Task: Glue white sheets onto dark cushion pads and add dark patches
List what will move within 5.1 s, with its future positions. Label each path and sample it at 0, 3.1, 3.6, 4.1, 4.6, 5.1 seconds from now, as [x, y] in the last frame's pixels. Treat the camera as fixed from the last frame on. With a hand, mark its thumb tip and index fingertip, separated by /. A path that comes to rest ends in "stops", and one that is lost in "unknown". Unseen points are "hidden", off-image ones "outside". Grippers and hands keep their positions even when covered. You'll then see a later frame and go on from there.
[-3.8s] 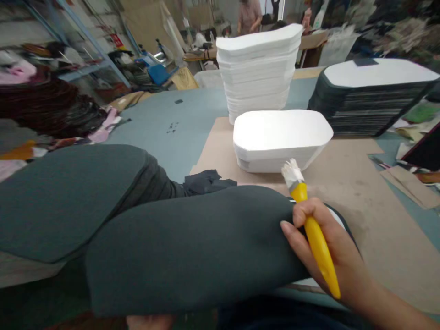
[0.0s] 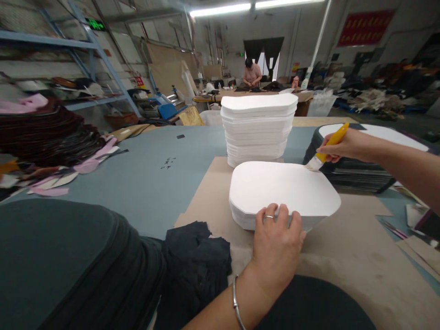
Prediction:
yellow-handled glue brush: [329, 147] [352, 232] [435, 283] outside outside outside
white oval sheet: [284, 188] hidden [356, 169] outside outside outside
right hand: [317, 147]/[322, 153] [313, 219]/[312, 212] [369, 279]/[351, 251] outside outside outside

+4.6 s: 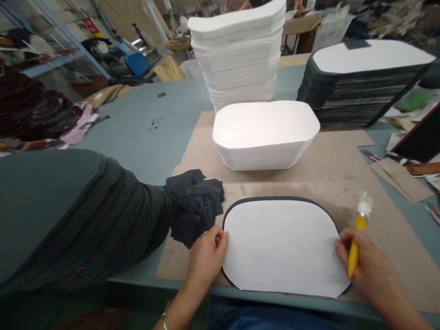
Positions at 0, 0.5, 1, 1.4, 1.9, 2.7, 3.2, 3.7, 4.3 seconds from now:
yellow-handled glue brush: [358, 234] [358, 231] [355, 230] [349, 227] [305, 221] [313, 207] [304, 221] [292, 239] [302, 245]
left hand: [225, 233]/[224, 244] [225, 233]/[223, 245] [225, 233]/[222, 244] [229, 231]/[232, 221] [281, 238]/[278, 213] [267, 238]/[267, 222] [182, 239]/[182, 235] [173, 246]/[178, 248] [259, 246]/[257, 236]
right hand: [336, 243]/[341, 242] [336, 242]/[342, 240] [335, 238]/[339, 238] [335, 241]/[329, 230] [289, 233]/[290, 228] [301, 202]/[305, 209] unknown

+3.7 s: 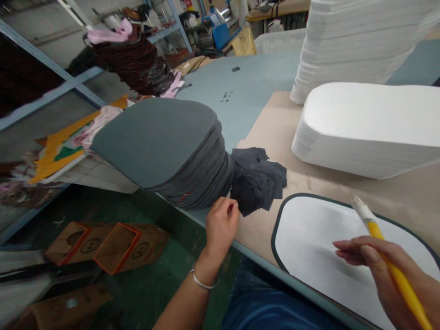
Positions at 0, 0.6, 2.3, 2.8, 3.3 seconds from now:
yellow-handled glue brush: [386, 257] [406, 271] hidden [326, 147] outside
small dark rectangular patch: hidden [367, 262] [371, 235] hidden hidden
dark oval cushion pad: [155, 139] [155, 139] [156, 131] [188, 149] [322, 205]
left hand: [234, 205]/[238, 208] [331, 243]/[322, 232] [159, 166]/[164, 169] [296, 226]/[309, 217] unknown
right hand: [363, 252]/[350, 243] [364, 265]/[375, 264] unknown

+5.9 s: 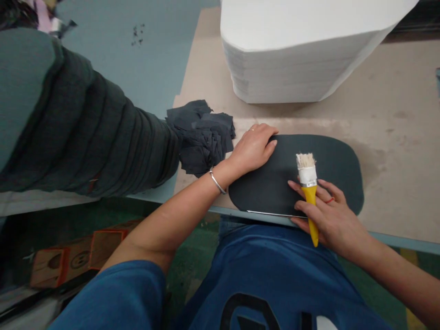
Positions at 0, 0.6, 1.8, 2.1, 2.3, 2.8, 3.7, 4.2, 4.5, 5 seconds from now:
yellow-handled glue brush: [310, 197] [310, 190] [406, 177] [337, 196] [335, 199] [372, 186] [392, 176] [427, 179] [414, 124] outside
dark oval cushion pad: [296, 176] [298, 172] [292, 168] [290, 171] [290, 173] [289, 175] [296, 174] stops
left hand: [273, 142]/[278, 136] [283, 129]/[287, 128] [237, 159]/[236, 151] [285, 136]/[295, 129] [298, 130]/[310, 128] [302, 132]/[313, 128] [234, 157]/[233, 151] [240, 163]/[242, 153] [270, 171]/[279, 159] [324, 75]/[328, 35]
right hand: [294, 216]/[295, 209] [290, 209]/[292, 200] [349, 194]/[367, 183] [321, 212]/[319, 207] [322, 211]/[316, 206] [333, 197]/[342, 189] [346, 186]/[365, 176] [398, 181]/[386, 167] [415, 114]/[390, 125] outside

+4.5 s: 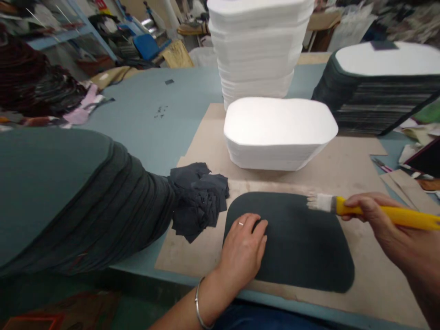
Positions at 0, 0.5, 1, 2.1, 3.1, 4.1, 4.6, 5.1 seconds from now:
yellow-handled glue brush: [364, 209] [257, 98] [245, 71] [344, 98] [401, 91] [310, 123] hidden hidden
white oval sheet: [280, 121] [280, 121] [280, 121] [280, 121] [280, 121] outside hidden [313, 210]
left hand: [263, 238]/[271, 225] [296, 166]/[293, 145] [295, 163]/[289, 149] [280, 113]/[277, 132] [313, 115]/[310, 119] outside unknown
right hand: [361, 202]/[350, 206] [231, 86]/[248, 106] [231, 66]/[238, 75] [313, 109]/[319, 117] [374, 90]/[377, 99] [296, 141]/[299, 137] [343, 130]/[313, 121] unknown

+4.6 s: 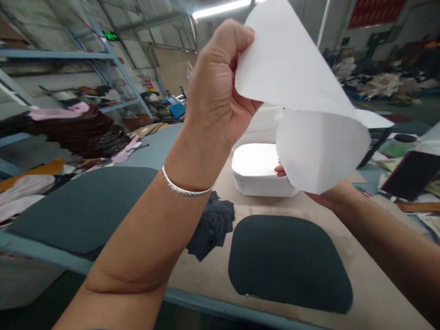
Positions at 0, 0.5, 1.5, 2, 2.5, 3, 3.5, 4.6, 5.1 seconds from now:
yellow-handled glue brush: hidden hidden [358, 256] [351, 253] [348, 251] [341, 239] [296, 231] hidden hidden
white oval sheet: [302, 96] [295, 217] [292, 262] [285, 257] [282, 257] [287, 260] stops

